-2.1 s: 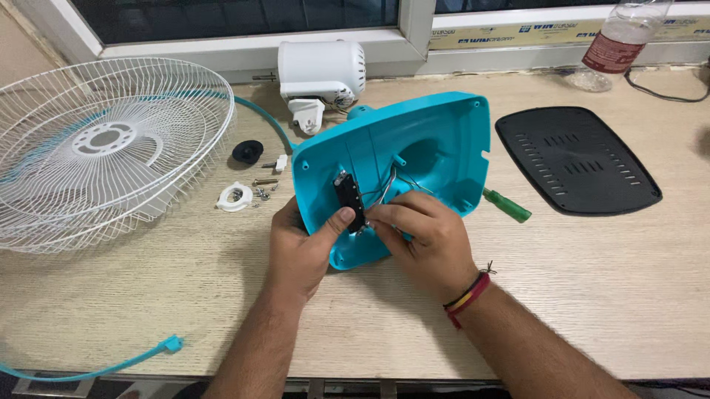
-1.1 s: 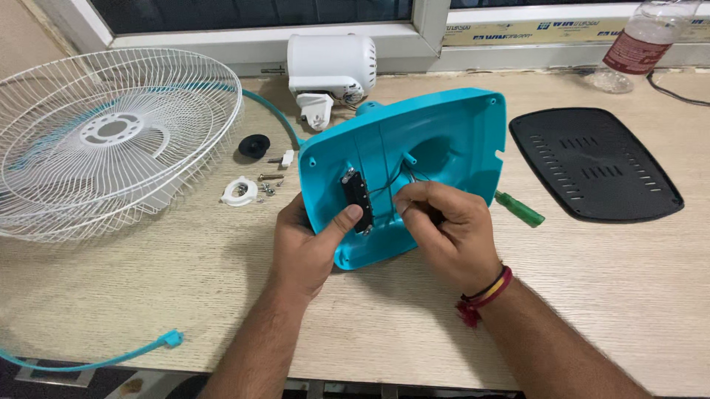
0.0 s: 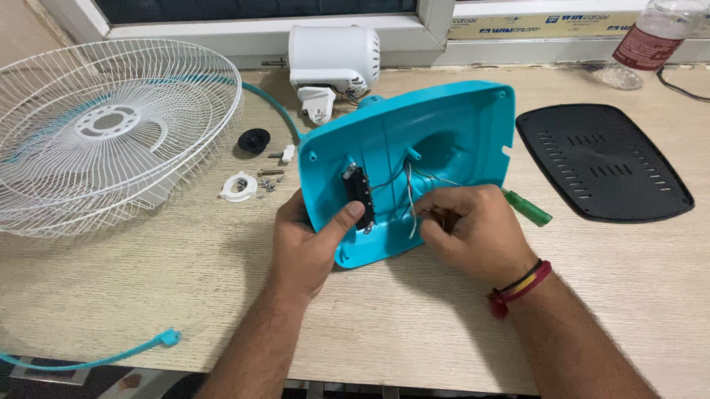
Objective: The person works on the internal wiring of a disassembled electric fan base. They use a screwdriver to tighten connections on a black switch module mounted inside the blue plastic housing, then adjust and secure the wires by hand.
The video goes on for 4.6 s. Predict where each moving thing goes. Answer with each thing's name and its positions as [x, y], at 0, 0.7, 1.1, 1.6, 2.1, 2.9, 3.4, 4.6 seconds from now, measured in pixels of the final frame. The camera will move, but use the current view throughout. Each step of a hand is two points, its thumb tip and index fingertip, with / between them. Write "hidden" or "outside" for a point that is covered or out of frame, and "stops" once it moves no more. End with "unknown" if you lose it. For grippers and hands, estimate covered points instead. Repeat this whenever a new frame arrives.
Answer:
left hand: [358, 205]/[351, 187] [359, 206]/[353, 189] [358, 205]/[352, 191] [360, 208]/[353, 191] [368, 219]/[357, 193] stops
right hand: [427, 219]/[415, 211] [421, 225]/[401, 211] [412, 211]/[402, 204] [396, 210]/[391, 202] [391, 212]/[387, 206] [393, 211]/[383, 205] [394, 213]/[415, 185] [387, 213]/[416, 194]

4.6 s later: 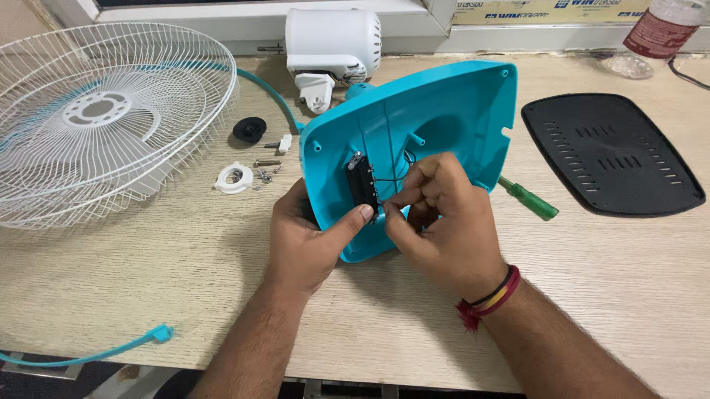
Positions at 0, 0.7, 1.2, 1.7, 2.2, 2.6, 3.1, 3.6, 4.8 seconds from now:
right hand: [387, 207]/[418, 188] [395, 205]/[417, 185] [391, 205]/[415, 190] [389, 204]/[413, 191] [389, 203]/[416, 194] [387, 202]/[412, 195] [382, 205]/[392, 196] [379, 202]/[369, 187] [379, 208]/[373, 201]

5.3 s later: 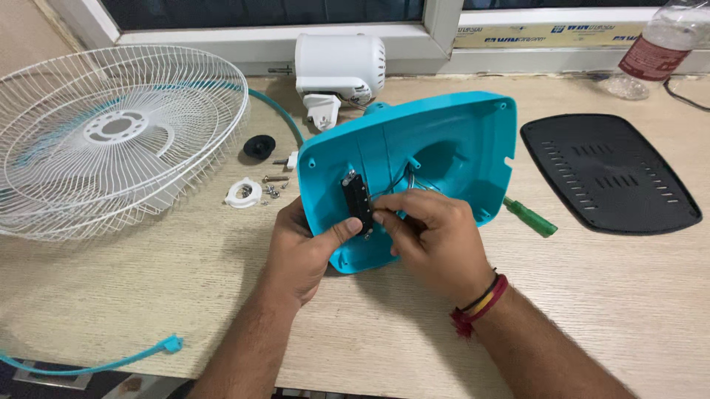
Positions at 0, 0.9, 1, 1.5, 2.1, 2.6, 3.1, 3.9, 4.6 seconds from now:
blue plastic fan base: [406, 177] [418, 163] [423, 162] [423, 162] [423, 162] [423, 162] [423, 162] [417, 165] [405, 156]
white capacitor with wire leads: hidden [286, 195] [286, 195] [311, 199] [343, 182] [421, 224] [421, 215] [443, 209] [457, 192]
left hand: [358, 222]/[350, 198] [369, 212]/[351, 190] [328, 204]/[326, 182] [309, 212]/[305, 190] [350, 212]/[338, 200] [410, 250]/[416, 243] [377, 234]/[338, 208] [366, 130]/[343, 93] [342, 215]/[342, 202]
right hand: [380, 219]/[376, 206] [480, 195]/[486, 203] [478, 198]/[483, 205] [482, 195]/[484, 199] [477, 195]/[467, 205] [438, 208]/[446, 189] [453, 201]/[460, 178] [484, 195]/[477, 190] [466, 152]/[455, 153]

